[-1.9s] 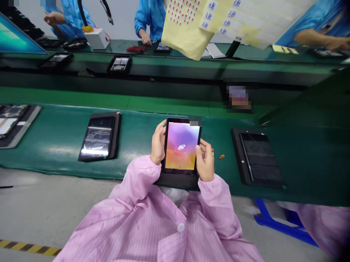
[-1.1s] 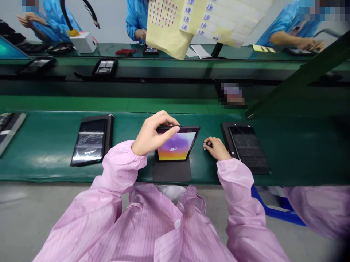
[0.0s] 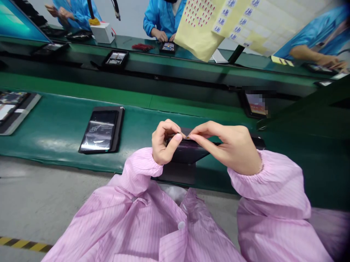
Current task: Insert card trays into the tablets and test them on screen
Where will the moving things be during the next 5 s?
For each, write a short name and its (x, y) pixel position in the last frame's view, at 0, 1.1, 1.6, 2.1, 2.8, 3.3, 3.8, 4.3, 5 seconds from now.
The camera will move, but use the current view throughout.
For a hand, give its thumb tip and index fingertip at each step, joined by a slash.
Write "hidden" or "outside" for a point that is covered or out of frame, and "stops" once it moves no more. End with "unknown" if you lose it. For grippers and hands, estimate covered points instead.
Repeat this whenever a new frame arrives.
tablet with colorful lit screen: (189, 151) (184, 149) (183, 149) (183, 137) stops
small red and white card tray: (186, 137) (183, 136) (184, 134) (182, 109) stops
left hand: (180, 136)/(179, 133) (180, 134)/(178, 132) (180, 128)/(179, 127) (167, 111)/(177, 116) (169, 117)/(180, 120) stops
right hand: (192, 137)/(192, 139) (187, 136)/(189, 143) (186, 137)/(185, 133) (211, 132)/(198, 127) (208, 134)/(195, 126) stops

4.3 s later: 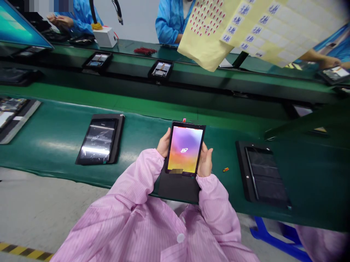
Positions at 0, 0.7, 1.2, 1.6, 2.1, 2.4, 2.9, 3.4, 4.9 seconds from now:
right hand: (213, 148)/(198, 137) (213, 148)/(199, 137) (173, 151)/(179, 135) (169, 165)/(177, 149) (167, 171)/(176, 155) (167, 173)/(176, 156) (169, 176)/(175, 161) (192, 167)/(192, 160) (170, 176)/(178, 159)

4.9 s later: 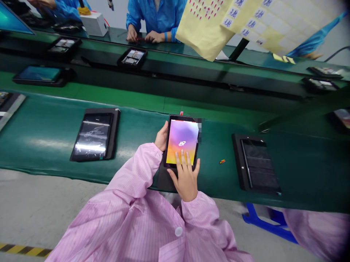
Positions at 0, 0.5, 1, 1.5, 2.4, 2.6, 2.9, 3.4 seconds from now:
right hand: (168, 169)/(176, 153) (171, 174)/(176, 160) (190, 162)/(190, 153) (170, 155)/(173, 143) (164, 167)/(172, 151) (167, 167)/(172, 152) (184, 153)/(181, 141) (187, 161)/(181, 150)

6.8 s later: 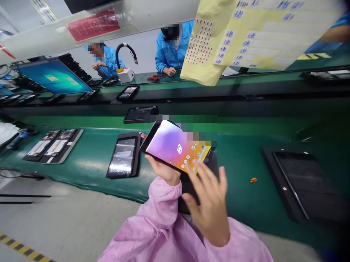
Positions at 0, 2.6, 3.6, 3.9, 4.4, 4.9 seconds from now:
tablet with colorful lit screen: (176, 148) (196, 172) (199, 172) (199, 172) (196, 141) (193, 120)
small red and white card tray: (143, 135) (196, 145) (196, 145) (201, 144) (212, 119) (221, 138)
black foam pad: (198, 178) (198, 178) (199, 179) (200, 180) (197, 145) (196, 122)
tablet with dark screen: (140, 114) (140, 114) (140, 114) (140, 114) (140, 114) (119, 162)
black foam pad: (142, 117) (142, 117) (142, 117) (142, 117) (142, 117) (124, 161)
left hand: (146, 153)/(158, 136) (149, 168)/(139, 157) (205, 208)/(184, 173) (204, 220)/(181, 180) (204, 161)/(189, 138) (163, 131)/(154, 132)
right hand: (185, 195)/(187, 167) (194, 145)/(197, 147) (194, 144)/(197, 145) (201, 140)/(204, 143) (210, 120)/(212, 123) unknown

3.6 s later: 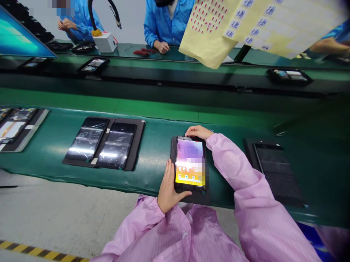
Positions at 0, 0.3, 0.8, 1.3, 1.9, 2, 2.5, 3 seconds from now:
tablet with colorful lit screen: (190, 164) (190, 164) (189, 132) (190, 107) stops
small red and white card tray: (186, 135) (192, 134) (205, 108) (211, 129) (219, 154) stops
black foam pad: (190, 171) (190, 171) (190, 135) (192, 111) stops
tablet with dark screen: (116, 145) (116, 145) (116, 145) (115, 147) (166, 156) (173, 157) (178, 152) (175, 146)
black foam pad: (121, 146) (121, 146) (121, 146) (116, 148) (165, 155) (172, 156) (177, 173) (177, 173)
left hand: (191, 194)/(173, 163) (189, 205)/(170, 170) (193, 151)/(180, 127) (153, 118)/(142, 119) (164, 152)/(150, 148) (171, 155)/(158, 151) (175, 148)/(167, 141) (171, 117)/(174, 117)
right hand: (184, 134)/(188, 135) (192, 129)/(195, 132) (204, 109)/(204, 113) unknown

